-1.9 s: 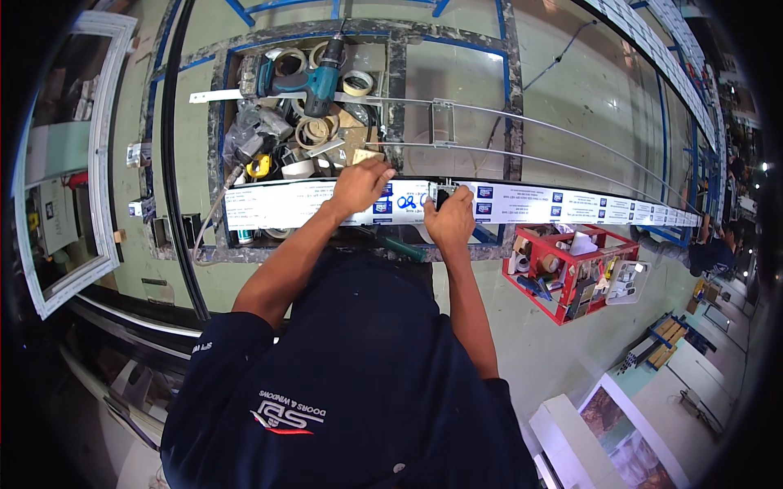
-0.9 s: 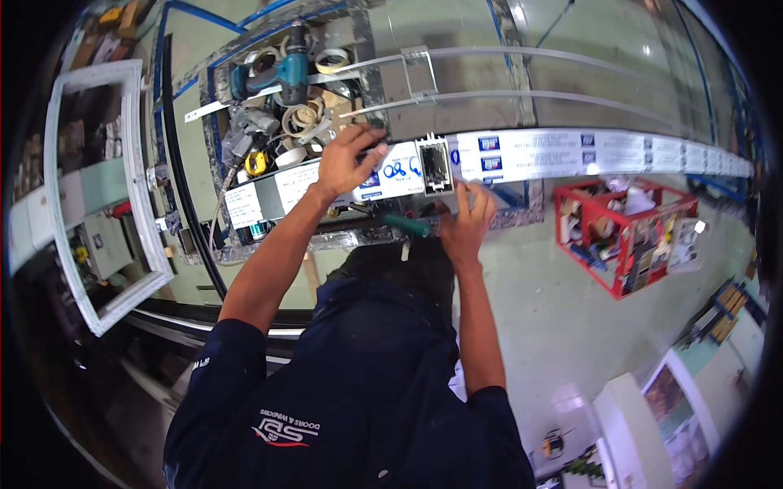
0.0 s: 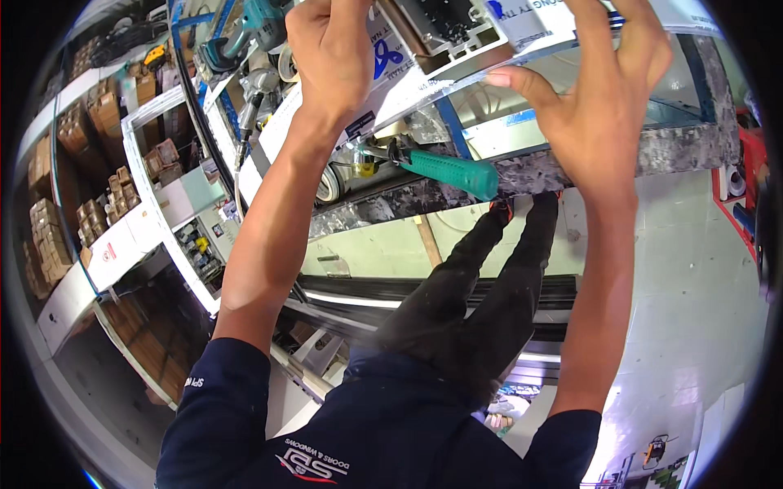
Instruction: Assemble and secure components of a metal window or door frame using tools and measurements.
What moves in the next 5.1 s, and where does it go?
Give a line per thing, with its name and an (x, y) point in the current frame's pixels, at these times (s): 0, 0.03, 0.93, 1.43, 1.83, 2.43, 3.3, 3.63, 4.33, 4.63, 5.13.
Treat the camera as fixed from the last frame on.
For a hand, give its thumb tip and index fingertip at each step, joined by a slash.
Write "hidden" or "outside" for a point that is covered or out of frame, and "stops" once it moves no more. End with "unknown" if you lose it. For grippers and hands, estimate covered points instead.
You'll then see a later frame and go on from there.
short hollow aluminium profile piece: (448, 24) (449, 24) (465, 45) (481, 29) (480, 18) (459, 19) (446, 8) (453, 6) (495, 44) (510, 60) (506, 48)
left hand: outside/(352, 23) outside/(353, 21) outside outside outside outside (307, 14)/outside outside outside (593, 4)/outside (507, 75)/outside
right hand: (494, 72)/outside (498, 75)/outside (464, 68)/outside (484, 71)/outside (484, 72)/outside (504, 62)/outside (482, 75)/outside (418, 106)/outside (454, 92)/(523, 27) (500, 68)/(556, 4) (495, 83)/(515, 6)

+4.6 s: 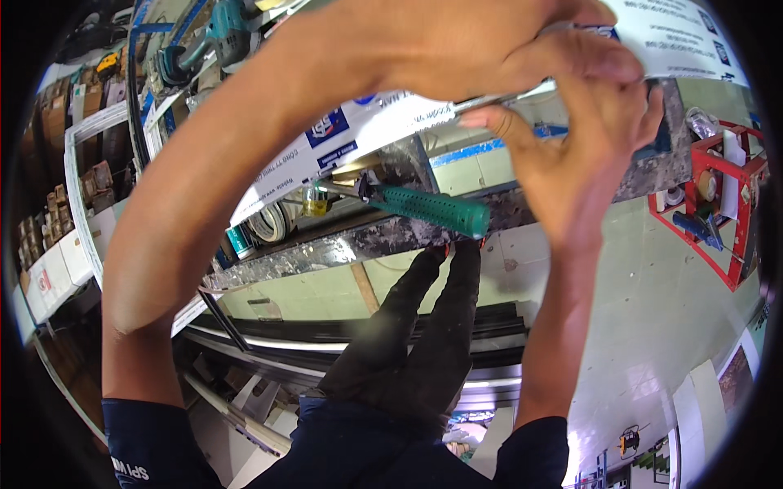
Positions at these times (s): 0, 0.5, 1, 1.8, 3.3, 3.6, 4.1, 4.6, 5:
short hollow aluminium profile piece: (502, 98) (496, 88) (486, 89) (481, 93) hidden hidden (450, 16) (459, 28) (493, 47)
left hand: (618, 64)/outside (543, 111)/(543, 45) (600, 104)/(589, 51) (613, 66)/(600, 39) outside outside outside outside outside
right hand: (485, 104)/(550, 51) (477, 119)/(512, 48) (466, 114)/(521, 20) (485, 106)/(521, 44) (552, 159)/(563, 104) (500, 130)/(525, 59) (484, 109)/(514, 65) (485, 120)/(524, 63) (473, 114)/(516, 20)

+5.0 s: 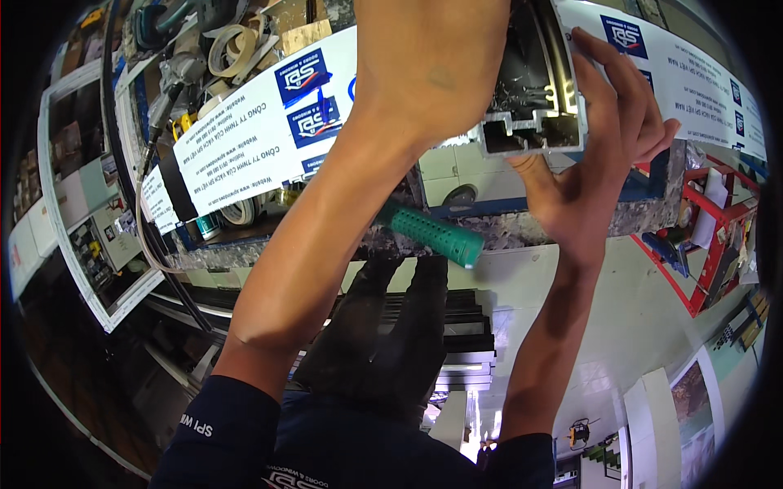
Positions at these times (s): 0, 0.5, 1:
short hollow aluminium profile piece: (535, 79) (536, 84) (496, 59)
right hand: (487, 139)/(561, 50) (476, 139)/(568, 56) (453, 142)/(542, 58)

